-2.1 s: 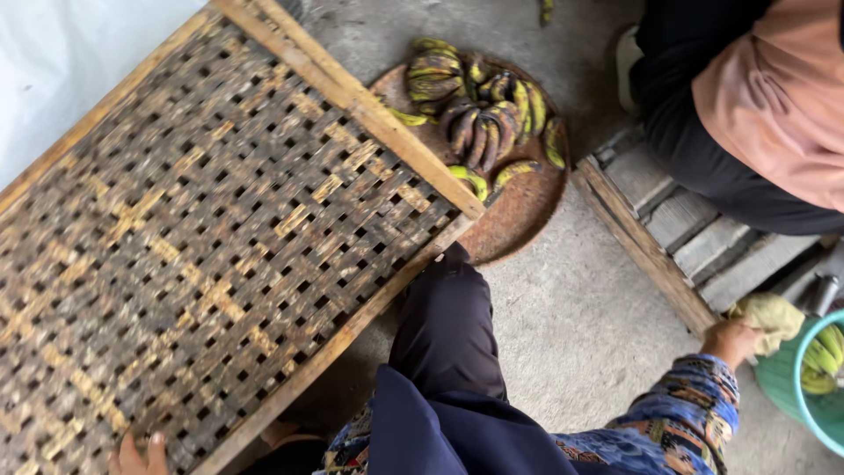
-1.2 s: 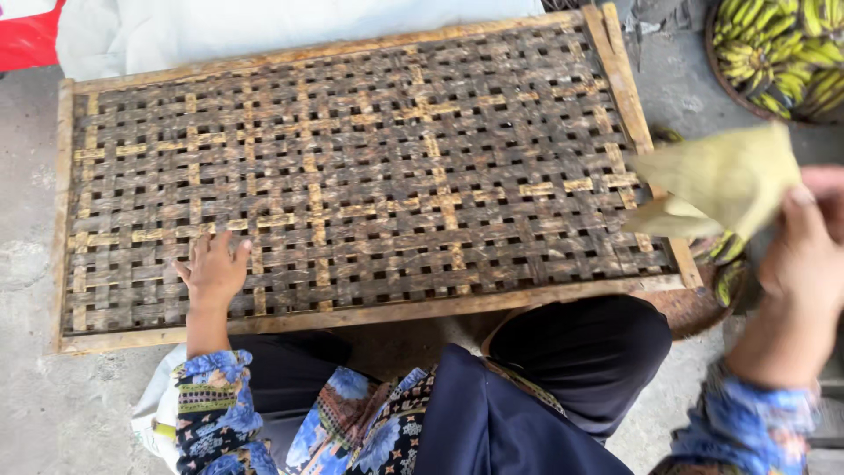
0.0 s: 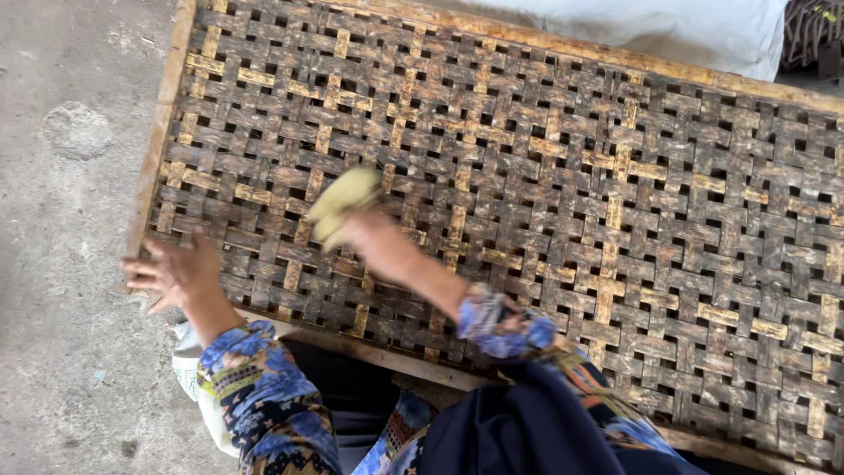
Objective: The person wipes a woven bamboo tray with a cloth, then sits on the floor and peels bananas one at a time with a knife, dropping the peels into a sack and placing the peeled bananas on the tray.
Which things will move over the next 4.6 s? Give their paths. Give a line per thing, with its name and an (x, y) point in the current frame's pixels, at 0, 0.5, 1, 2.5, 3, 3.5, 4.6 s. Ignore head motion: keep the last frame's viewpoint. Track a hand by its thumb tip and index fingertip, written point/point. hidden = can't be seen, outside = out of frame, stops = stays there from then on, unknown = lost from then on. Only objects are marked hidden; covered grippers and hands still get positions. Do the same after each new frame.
yellow cloth: (344, 202) (758, 136) (249, 254) (168, 114) (201, 81) (149, 212) (392, 69)
left hand: (198, 229)/(140, 239) (169, 252)/(110, 279) (177, 253)/(116, 283) (246, 300)/(236, 299) (272, 308)/(230, 309) (272, 318)/(234, 321) (257, 304)/(221, 305)
right hand: (351, 237)/(344, 236) (729, 158)/(738, 164) (269, 246)/(273, 252) (173, 118)/(190, 124) (222, 89)/(226, 90) (159, 200)/(146, 204) (370, 89)/(376, 83)

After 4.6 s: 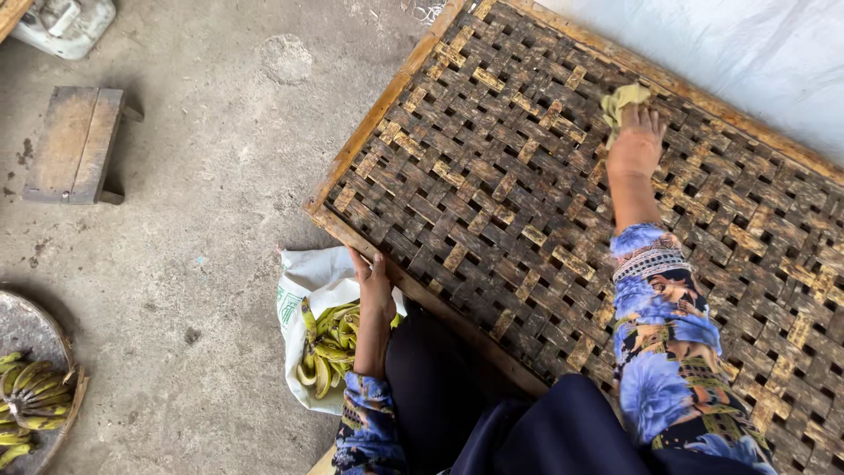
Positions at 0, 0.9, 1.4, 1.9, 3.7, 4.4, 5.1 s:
yellow cloth: (625, 104) (321, 189) (573, 398) (664, 393) (681, 198) outside hidden
left hand: (380, 254)/(347, 241) (312, 271)/(358, 240) (308, 270)/(355, 238) (404, 261)/(389, 226) (586, 457)/(623, 381) (580, 463)/(619, 381) (585, 461)/(623, 388)
right hand: (596, 114)/(599, 111) (338, 213)/(313, 202) (603, 449)/(560, 416) (682, 438)/(662, 405) (678, 246)/(677, 227) outside unknown

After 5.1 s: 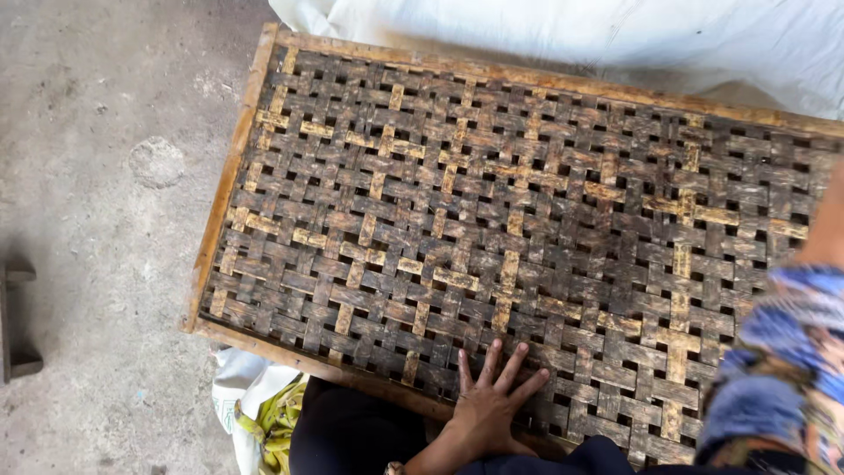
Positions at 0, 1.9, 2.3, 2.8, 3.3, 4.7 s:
yellow cloth: hidden hidden outside outside (569, 184) (568, 318)
left hand: (533, 458)/(544, 372) (449, 391)/(458, 358) (473, 439)/(472, 356) (498, 450)/(492, 360) (500, 456)/(502, 362) (513, 444)/(521, 353)

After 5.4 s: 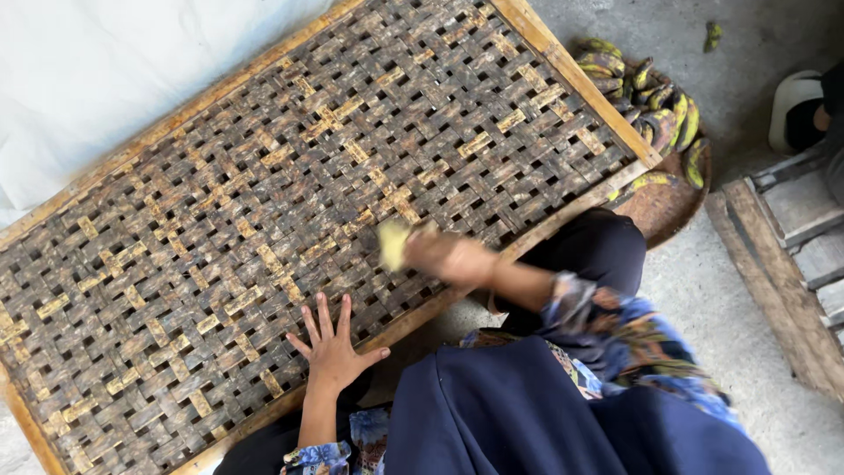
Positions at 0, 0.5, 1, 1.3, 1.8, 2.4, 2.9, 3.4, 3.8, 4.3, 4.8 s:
yellow cloth: (394, 244) (396, 287) (633, 150) (836, 171) (786, 342) outside stops
kitchen knife: hidden hidden hidden hidden (607, 215) (607, 215) (607, 215) (606, 213) (606, 213) (652, 200) (637, 90)
left hand: (389, 353)/(345, 296) (388, 351)/(344, 294) (386, 349)/(343, 294) (387, 344)/(343, 294) (460, 305)/(441, 265) (442, 308)/(427, 272) (441, 308)/(428, 272) (438, 312)/(427, 277) (438, 318)/(427, 280) (445, 315)/(431, 280) (441, 336)/(427, 297)
right hand: (426, 259)/(413, 257) (419, 304)/(420, 295) (672, 165)/(641, 151) (802, 208)/(819, 190) (818, 331)/(814, 320) (793, 315)/(840, 308) (742, 266)/(753, 251) (590, 208)/(617, 218) (588, 203)/(606, 221) (637, 201)/(646, 203) (638, 102)/(646, 87)

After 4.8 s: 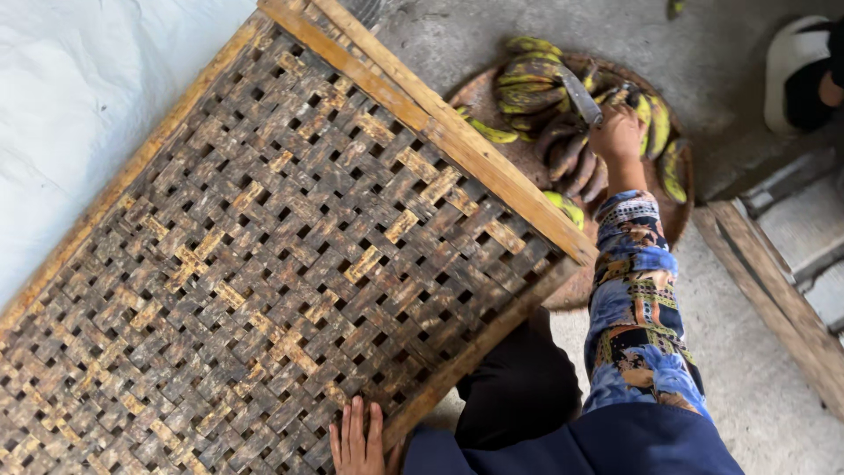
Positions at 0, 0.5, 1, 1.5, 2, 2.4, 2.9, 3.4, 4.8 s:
kitchen knife: (583, 100) (577, 112) (598, 165) (693, 195) (469, 236) (225, 436) outside (329, 378) (262, 414)
bunch of dark overripe bananas: (575, 156) (573, 166) (596, 196) (666, 255) (418, 353) (148, 437) (199, 474) (202, 450) (206, 448)
left hand: (401, 441)/(373, 407) (398, 439)/(384, 411) (410, 430)/(380, 397) (405, 452)/(380, 414) outside/(305, 453) outside (216, 454)/(188, 435) (285, 469)/(242, 456) outside
right hand: (587, 114)/(594, 92) (576, 144)/(597, 127) (595, 184)/(603, 152) (694, 221)/(719, 189) (495, 274)/(467, 246) (231, 386)/(205, 390) (304, 457)/(253, 468) (303, 365)/(301, 329) (295, 427)/(284, 416)

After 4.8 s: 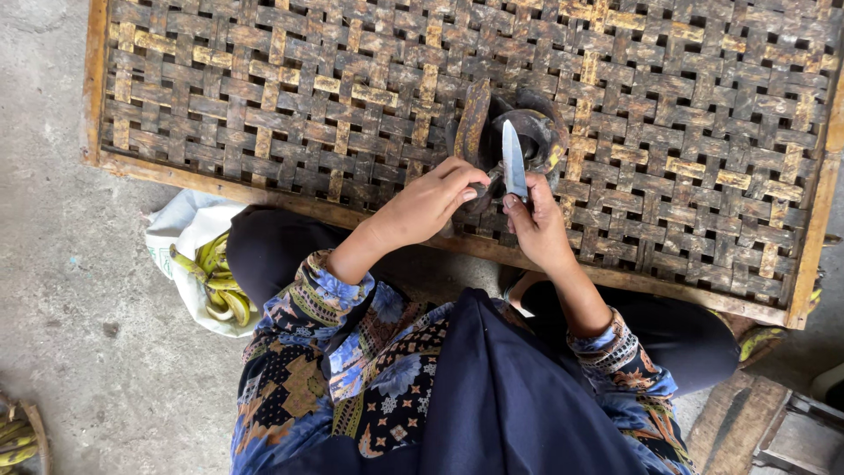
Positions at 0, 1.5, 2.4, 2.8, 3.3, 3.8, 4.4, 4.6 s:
kitchen knife: (513, 166) (526, 170) (110, 320) (147, 295) (120, 268) (187, 303) (154, 235) (165, 260)
bunch of dark overripe bananas: (506, 142) (444, 166) stops
single dark banana: hidden (116, 335) (120, 351) (142, 318) (191, 313) (204, 307) (213, 305) (220, 296)
left hand: (472, 197)/(483, 180) (66, 367)/(34, 355) (117, 388)/(102, 393) (129, 349)/(122, 327) (160, 314)/(168, 283) (193, 291)/(196, 283) (192, 315)/(203, 283) (171, 307)/(187, 281)
right hand: (506, 199)/(512, 184) (501, 194)/(522, 178) (139, 324)/(111, 306) (162, 301)/(152, 289) (149, 270)/(142, 249) (210, 304)/(213, 281) (191, 235)/(193, 221) (197, 257)/(207, 241)

